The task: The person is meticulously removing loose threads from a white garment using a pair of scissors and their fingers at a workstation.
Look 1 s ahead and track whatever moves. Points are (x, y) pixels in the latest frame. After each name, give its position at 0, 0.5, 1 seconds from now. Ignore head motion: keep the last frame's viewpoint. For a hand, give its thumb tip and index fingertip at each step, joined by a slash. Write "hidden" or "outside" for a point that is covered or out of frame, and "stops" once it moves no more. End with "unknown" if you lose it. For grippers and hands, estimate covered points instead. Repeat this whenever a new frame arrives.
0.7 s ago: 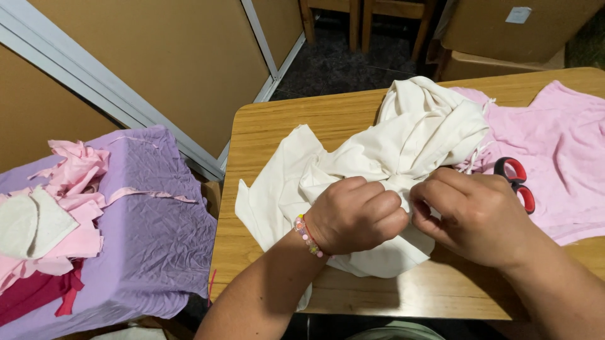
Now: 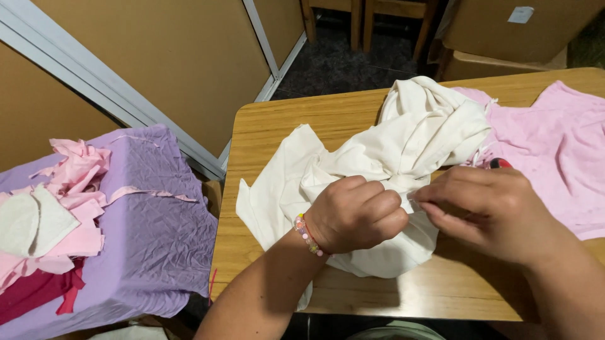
left hand: (386, 199)/(378, 223) (398, 196)/(405, 189) (408, 200)/(401, 203)
right hand: (426, 209)/(419, 198) (419, 201)/(424, 202) (428, 190)/(434, 191)

